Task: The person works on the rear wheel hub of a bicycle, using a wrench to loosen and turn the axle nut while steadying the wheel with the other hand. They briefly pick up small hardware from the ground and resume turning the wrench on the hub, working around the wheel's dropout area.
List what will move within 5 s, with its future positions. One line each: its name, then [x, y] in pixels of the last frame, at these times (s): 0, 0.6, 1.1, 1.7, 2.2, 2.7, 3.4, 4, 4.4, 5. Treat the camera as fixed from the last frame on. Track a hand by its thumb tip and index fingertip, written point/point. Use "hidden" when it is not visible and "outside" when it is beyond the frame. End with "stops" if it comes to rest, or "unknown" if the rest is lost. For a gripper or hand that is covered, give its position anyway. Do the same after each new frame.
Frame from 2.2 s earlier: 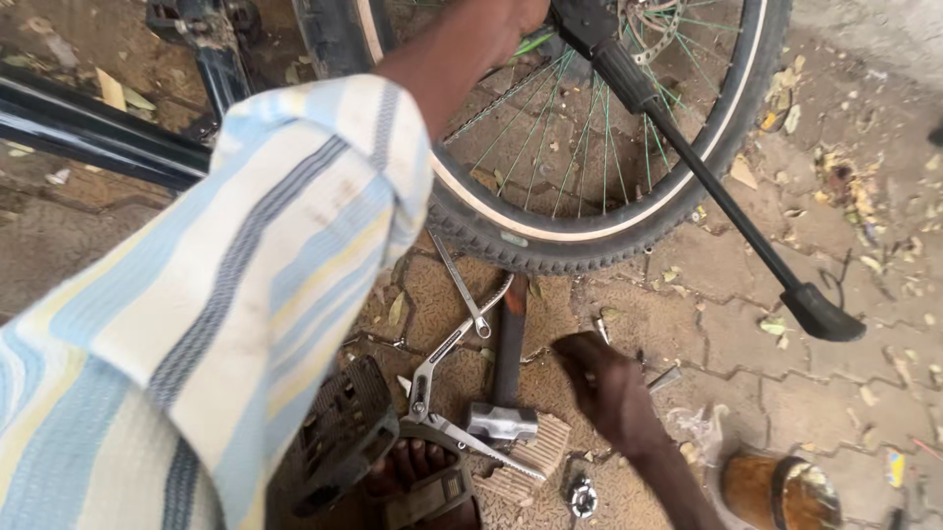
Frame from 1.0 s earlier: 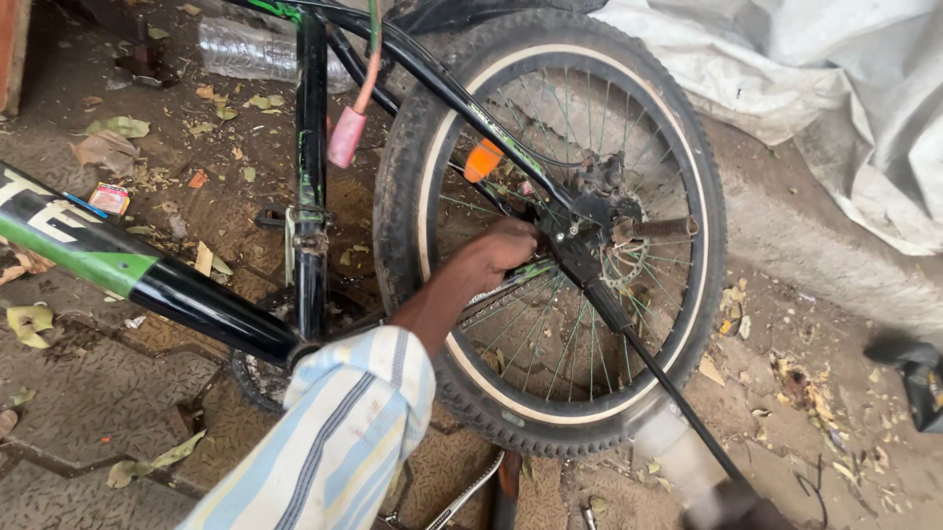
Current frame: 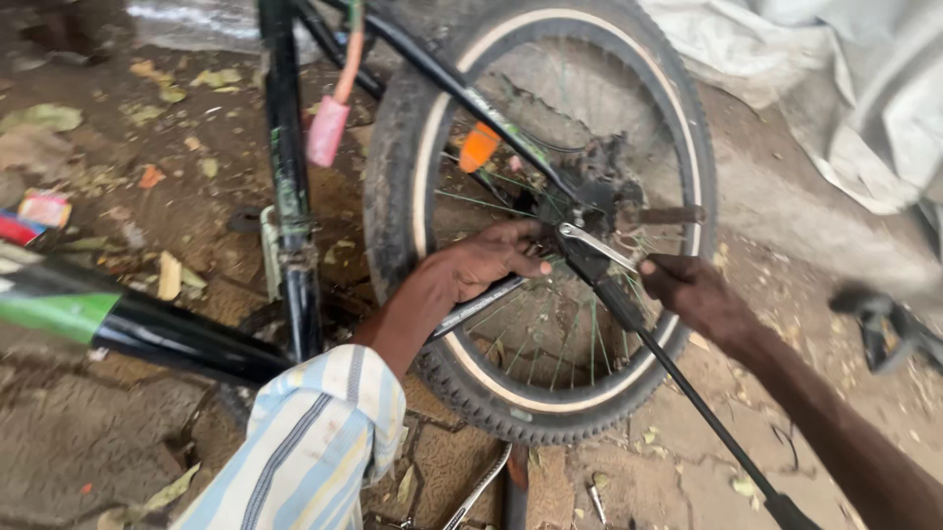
long silver combination wrench: [604, 249] [612, 241] [616, 235] [627, 243] [632, 243] [639, 239] [639, 267] [639, 267] [603, 235] [610, 238]
small silver spanner: hidden hidden hidden hidden [560, 301] hidden hidden [581, 276] [586, 267] [578, 272]
left hand: [549, 272]/[561, 237] [550, 273]/[553, 232] [552, 273]/[557, 242] [554, 245]/[568, 240] [559, 255]/[556, 241] [549, 244]/[558, 253] [555, 240]/[557, 247] [568, 234]/[570, 232] stops
right hand: [640, 267]/[655, 300] [654, 259]/[664, 296] [661, 248]/[678, 277] [682, 259]/[687, 287] [692, 256]/[701, 286] [705, 255]/[709, 284] [689, 310]/[685, 340] [688, 313]/[683, 334] [673, 257]/[671, 288] [678, 252]/[673, 267]

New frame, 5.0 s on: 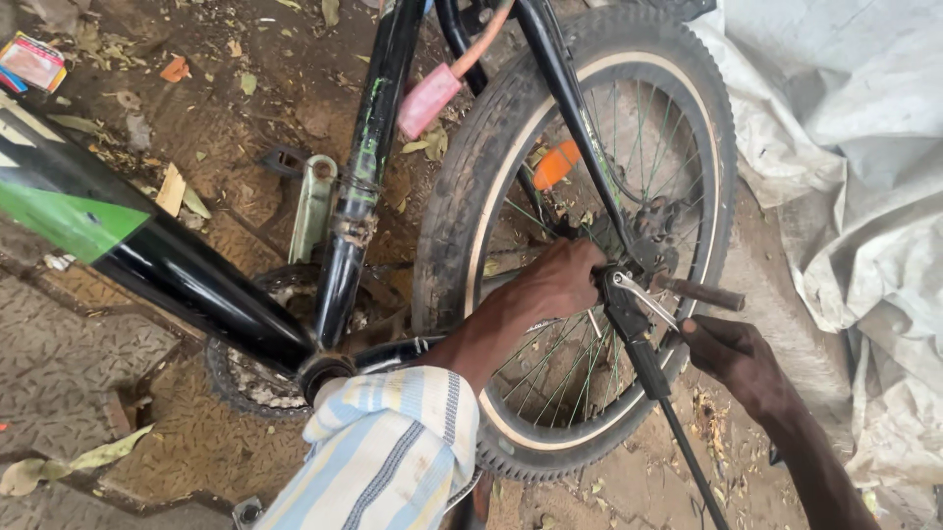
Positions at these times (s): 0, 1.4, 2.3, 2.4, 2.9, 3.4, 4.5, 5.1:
long silver combination wrench: [650, 302] [568, 421] [568, 421] [568, 421] [568, 421] [568, 421] [704, 324] [664, 308]
left hand: [591, 286]/[593, 293] [582, 279]/[594, 287] [561, 322]/[559, 301] [572, 311]/[569, 281] [605, 316]/[585, 278] [580, 277]/[565, 263] [584, 273]/[590, 269] [584, 274]/[588, 267]
right hand: [685, 327]/[671, 336] [585, 318]/[580, 315] [594, 323]/[578, 326] [598, 321]/[580, 317] [587, 394]/[579, 382] [574, 417]/[575, 400] [676, 323]/[659, 296] [627, 299]/[608, 268]

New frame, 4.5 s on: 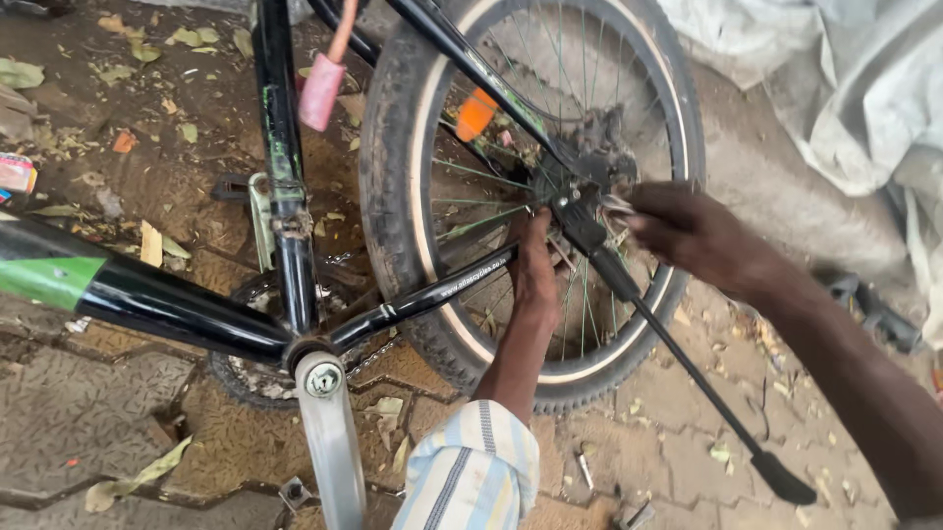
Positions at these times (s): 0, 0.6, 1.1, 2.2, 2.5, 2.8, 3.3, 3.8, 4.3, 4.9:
long silver combination wrench: [619, 208] [579, 205] [599, 213] [600, 217] [602, 223] [611, 217] [600, 212] [600, 226] [601, 209] [600, 223]
right hand: [636, 223]/[619, 204] [585, 215]/[558, 192] [641, 235]/[649, 255] [633, 234]/[654, 271] [641, 246]/[650, 286] [656, 223]/[660, 242] [643, 218]/[652, 236] [637, 246]/[647, 292] [640, 212]/[639, 216] [635, 244]/[644, 284]

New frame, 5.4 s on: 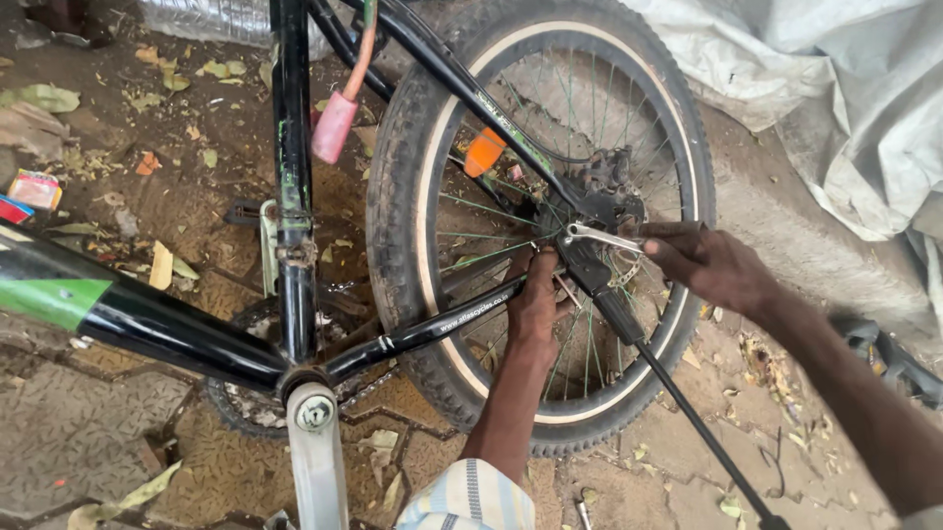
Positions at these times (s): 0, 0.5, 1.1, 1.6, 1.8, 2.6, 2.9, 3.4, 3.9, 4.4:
long silver combination wrench: [607, 238] [606, 247] [602, 253] [598, 254] [594, 258] [598, 246] [597, 250] [615, 255] [683, 281] [640, 306]
left hand: [550, 250]/[553, 246] [552, 247]/[557, 245] [552, 242]/[556, 238] [549, 245]/[547, 232] [548, 241]/[547, 228] [548, 246]/[542, 233] [554, 252]/[542, 241] [554, 257]/[542, 256] [523, 317]/[512, 294] [529, 356]/[520, 324]
right hand: [654, 250]/[647, 246] [644, 255]/[653, 267] [643, 269]/[670, 316] [638, 271]/[659, 319] [636, 281]/[645, 321] [638, 261]/[663, 293] [635, 267]/[654, 302] [637, 282]/[658, 300] [658, 307]/[645, 302] [609, 335]/[596, 332]

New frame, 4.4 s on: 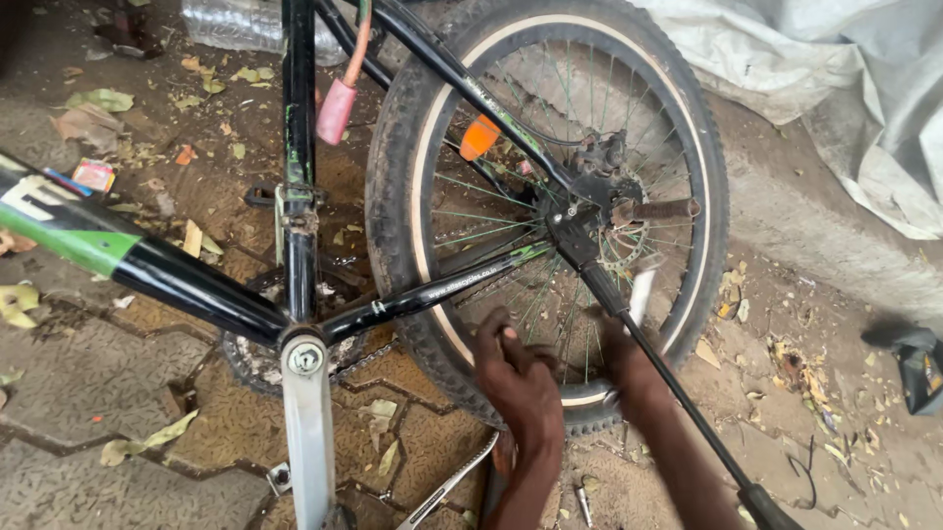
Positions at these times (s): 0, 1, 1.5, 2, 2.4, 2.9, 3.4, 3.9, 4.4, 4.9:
long silver combination wrench: [641, 291] [617, 310] [652, 252] [600, 219] [598, 229] [594, 235] [626, 245] [598, 200] [596, 211] [591, 205]
small silver spanner: hidden [565, 336] [547, 335] [535, 301] [559, 307] [558, 304] [552, 312] [549, 311] [543, 314] [553, 303]
left hand: [524, 335]/[516, 304] [575, 363]/[554, 330] [521, 266]/[551, 275] [542, 259]/[553, 261] [543, 223]/[548, 233] [543, 218]/[547, 228] [550, 220]/[552, 221] [549, 209]/[549, 213] [541, 227]/[542, 228] [530, 208]/[538, 213]
right hand: [609, 320]/[597, 318] [580, 320]/[569, 308] [670, 286]/[659, 275] [626, 231]/[618, 218] [616, 247]/[622, 260] [620, 249]/[620, 265] [656, 259]/[657, 281] [601, 186]/[612, 190] [596, 193]/[599, 183] [580, 188]/[604, 170]

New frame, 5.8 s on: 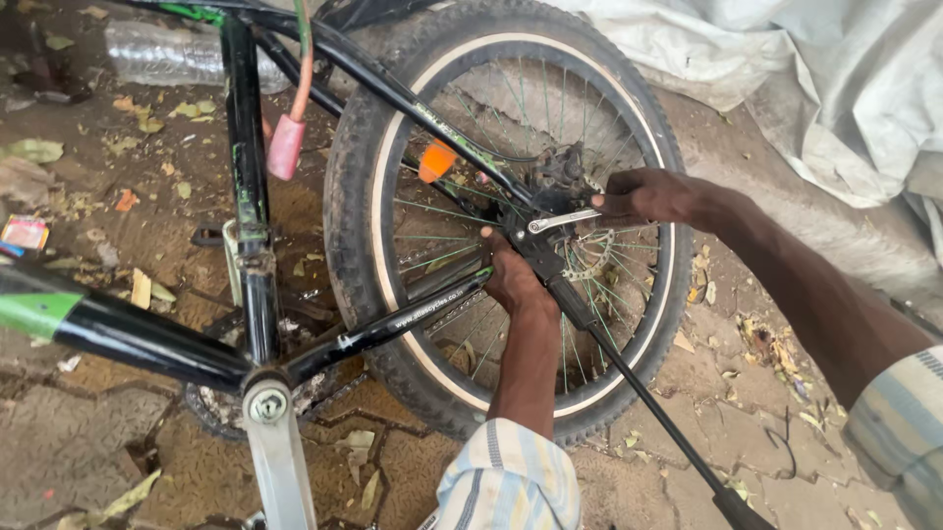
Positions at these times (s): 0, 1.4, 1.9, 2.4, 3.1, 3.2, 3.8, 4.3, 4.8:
long silver combination wrench: [566, 219] [593, 224] [610, 230] [609, 227] [568, 215] [559, 214] [544, 209] [546, 208] [560, 215]
small silver spanner: hidden [495, 274] hidden hidden hidden hidden [489, 222] [492, 205] [500, 220]
left hand: [473, 212]/[509, 208] [509, 260]/[504, 252] [533, 272]/[517, 255] [529, 282]/[540, 278] [525, 325]/[533, 318] [505, 299]/[512, 288] [487, 205]/[494, 191] [496, 212]/[497, 189] [495, 228]/[507, 215]
right hand: [574, 198]/[594, 218] [608, 204]/[627, 216] [627, 207]/[638, 218] [625, 206]/[640, 217] [580, 202]/[593, 205] [574, 208]/[585, 203] [564, 208]/[565, 200] [565, 206]/[565, 199] [583, 213]/[587, 200]

